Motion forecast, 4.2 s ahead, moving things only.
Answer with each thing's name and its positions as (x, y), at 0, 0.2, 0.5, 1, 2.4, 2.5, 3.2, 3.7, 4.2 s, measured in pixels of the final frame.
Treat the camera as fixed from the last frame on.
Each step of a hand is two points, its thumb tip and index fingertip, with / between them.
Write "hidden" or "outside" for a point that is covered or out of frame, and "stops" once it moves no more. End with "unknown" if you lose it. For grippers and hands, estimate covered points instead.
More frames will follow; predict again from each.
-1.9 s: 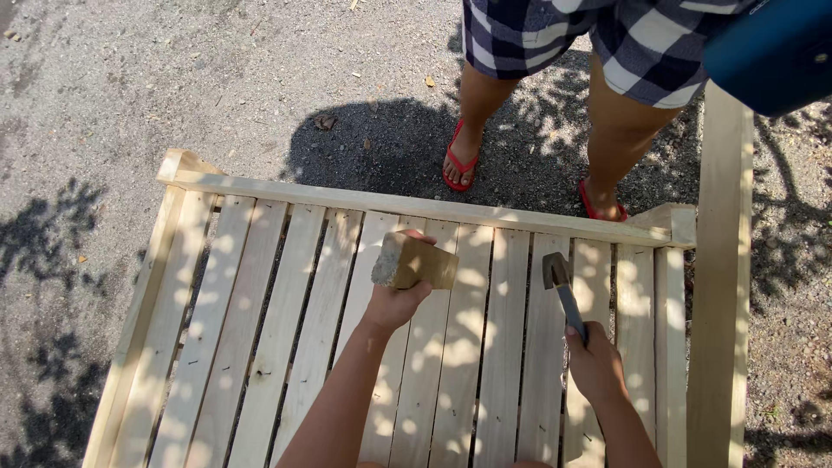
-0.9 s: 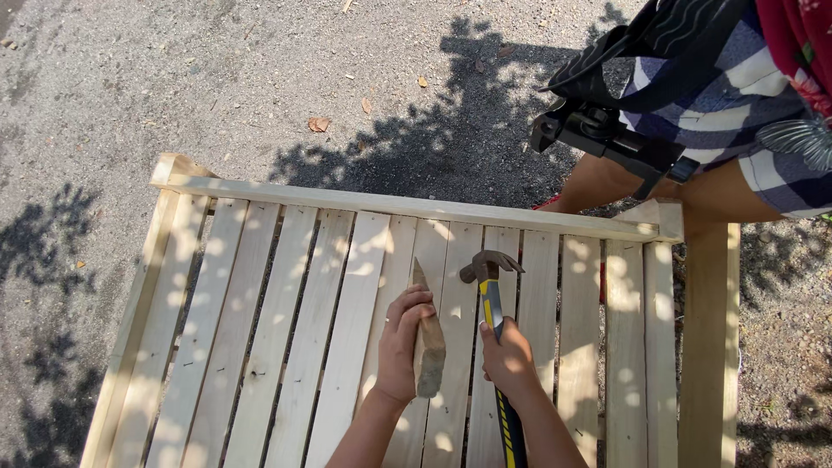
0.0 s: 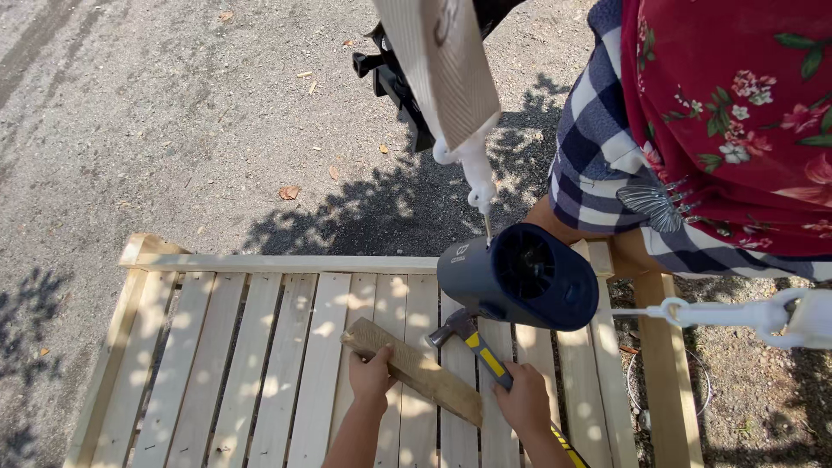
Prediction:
wooden wedge block: (413, 371) (373, 334) (402, 334) (437, 382) (437, 379) (437, 380) (388, 335) (343, 307) (345, 316)
claw hammer with yellow and black handle: (498, 369) (558, 442) (479, 346) (499, 365) (498, 357) (499, 358) (499, 356) (494, 353) (516, 369)
left hand: (391, 344)/(376, 344) (396, 344)/(386, 339) (417, 342)/(402, 335) (427, 333)/(410, 326) (428, 337)/(413, 330) (425, 344)/(411, 335) (375, 321)/(380, 300) (351, 311)/(333, 287) (362, 323)/(342, 291)
right hand: (494, 386)/(506, 361) (491, 378)/(511, 352) (501, 386)/(500, 356) (499, 379)/(508, 360) (496, 370)/(512, 355) (496, 372)/(513, 358) (497, 374)/(513, 354) (484, 360)/(504, 338) (437, 358)/(433, 331)

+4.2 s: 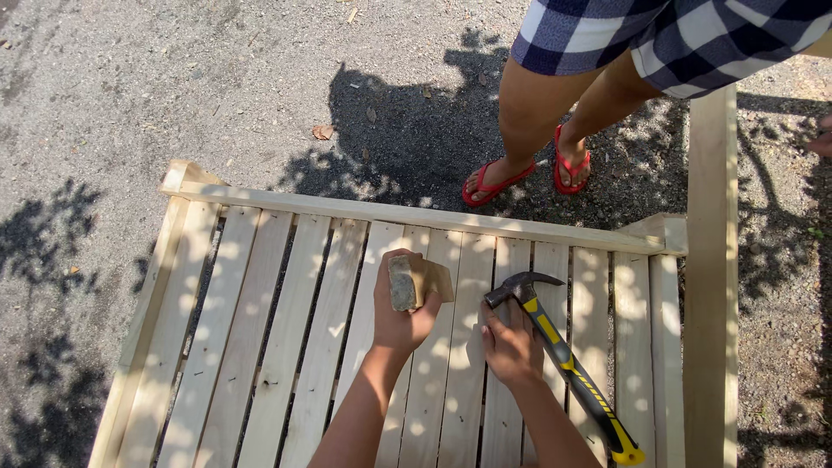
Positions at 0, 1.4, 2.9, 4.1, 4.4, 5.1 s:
wooden wedge block: (416, 281) (444, 320) (442, 352) (438, 310) (453, 324) (435, 303)
claw hammer with yellow and black handle: (559, 351) (559, 351) (559, 351) (557, 325) stops
left hand: (432, 290)/(415, 255) (462, 326)/(446, 283) (458, 367)/(447, 326) (452, 327)/(444, 284) (460, 338)/(463, 294) (450, 322)/(442, 280)
right hand: (485, 328)/(484, 301) (477, 364)/(488, 320) (526, 307)/(513, 293) (561, 356)/(568, 329) (562, 355)/(568, 330) (553, 356)/(566, 327)

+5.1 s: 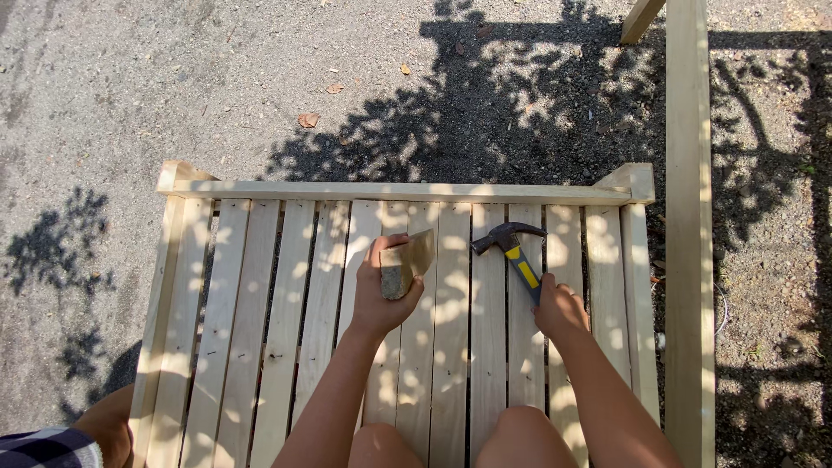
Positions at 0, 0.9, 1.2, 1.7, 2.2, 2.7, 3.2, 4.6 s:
wooden wedge block: (404, 264) (399, 258) (406, 261) (438, 241) (405, 239) (411, 216) (431, 236) (460, 242)
claw hammer with yellow and black handle: (530, 279) (516, 275) (501, 269) (487, 245) (495, 250) (502, 252) (498, 253) (495, 241)
left hand: (420, 279)/(408, 242) (411, 273)/(394, 240) (416, 274)/(407, 237) (447, 253)/(437, 220) (424, 254)/(409, 220) (419, 228)/(409, 195) (444, 249)/(435, 215) (467, 250)/(451, 216)
right hand: (533, 309)/(544, 281) (510, 290)/(526, 293) (498, 293)/(510, 284) (494, 283)/(498, 273) (503, 285)/(505, 275) (508, 283)/(513, 277) (507, 282)/(511, 276) (506, 271)/(511, 264)

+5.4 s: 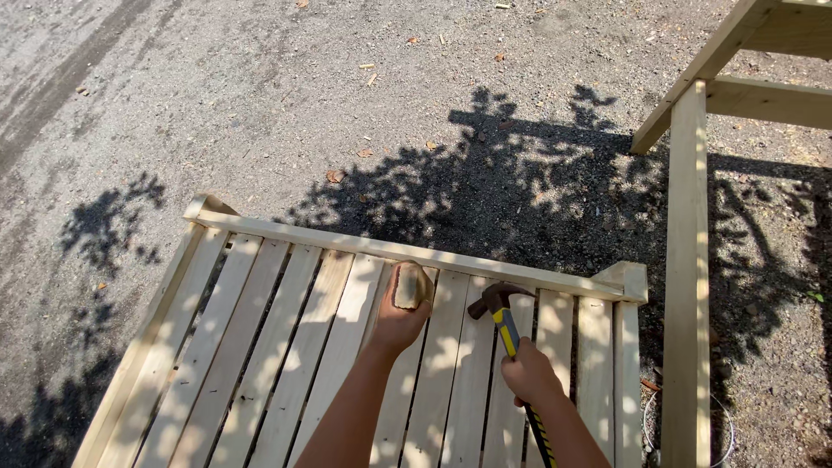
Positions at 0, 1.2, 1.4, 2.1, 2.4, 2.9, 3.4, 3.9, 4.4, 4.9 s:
wooden wedge block: (412, 286) (391, 205) (405, 209) (434, 245) (435, 247) (433, 247) (428, 252) (459, 220) (491, 189) (560, 200)
left hand: (425, 300)/(419, 270) (394, 206)/(377, 199) (424, 217)/(404, 192) (449, 251)/(435, 232) (450, 252)/(435, 237) (445, 252)/(434, 230) (440, 255)/(431, 237) (431, 235)/(429, 221) (494, 194)/(506, 182) (552, 209)/(580, 208)
right hand: (505, 358)/(515, 357) (492, 258)/(499, 266) (498, 246)/(502, 261) (510, 255)/(528, 240) (510, 254)/(528, 239) (498, 248)/(526, 238) (503, 255)/(526, 247) (486, 270)/(507, 264) (475, 261)/(500, 258) (467, 245)/(485, 251)

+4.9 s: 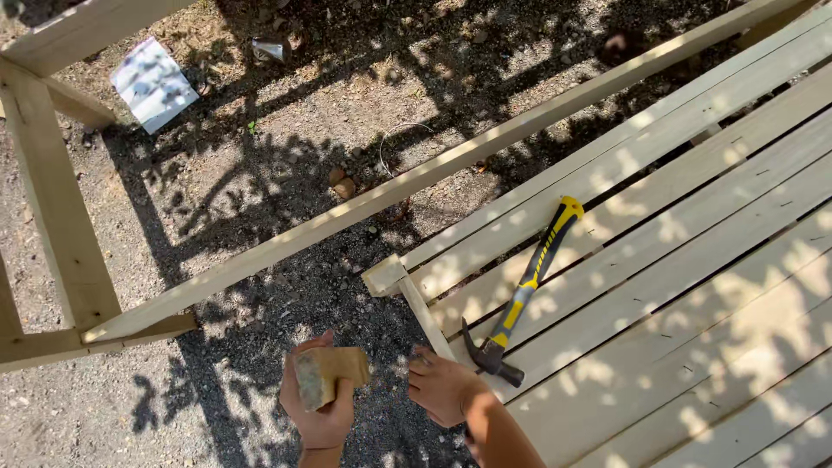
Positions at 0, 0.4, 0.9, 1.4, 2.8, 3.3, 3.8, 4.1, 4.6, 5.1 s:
wooden wedge block: (329, 373) (351, 304) (399, 242) (444, 283) (473, 388) (522, 390) (544, 384) (562, 401) (561, 403) (558, 385)
claw hammer with yellow and black handle: (524, 294) (524, 294) (542, 341) (514, 408) outside (536, 450) (548, 450) (535, 439) (544, 450) outside
left hand: (342, 373)/(324, 348) (367, 301)/(359, 275) (412, 243)/(405, 207) (443, 290)/(459, 251) (468, 403)/(494, 369) (521, 405)/(540, 368) (548, 408)/(570, 372) (561, 424)/(590, 391) (566, 433)/(592, 391) (559, 410)/(580, 371)
right hand: (426, 415)/(415, 392) (459, 323)/(445, 296) (535, 329)/(538, 327) (503, 401)/(517, 408) outside (517, 465)/outside (532, 461)/outside (518, 455)/(517, 466) (529, 464)/outside (526, 465)/outside

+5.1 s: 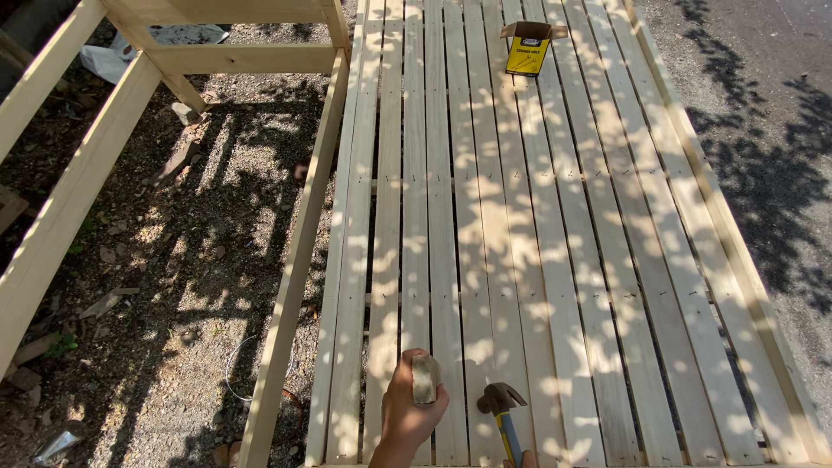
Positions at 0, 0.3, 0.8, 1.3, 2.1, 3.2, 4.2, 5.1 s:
wooden wedge block: (425, 378) (420, 376) (404, 406) (430, 437) (450, 413) (471, 427) (474, 420) (465, 418)
claw hammer with yellow and black handle: (510, 439) (511, 432) (534, 436) (531, 444) (565, 454) outside outside (573, 449)
left hand: (441, 388)/(425, 357) (440, 386)/(418, 353) (412, 415)/(399, 387) (434, 440)/(422, 410) (465, 424)/(447, 389) (486, 433)/(468, 403) (489, 443)/(480, 402) (485, 450)/(470, 401)
right hand: (495, 431)/(509, 431) (501, 434)/(510, 428) (521, 450)/(531, 455) (524, 459)/(535, 456) outside outside outside/(546, 463) (563, 460)/(567, 449)

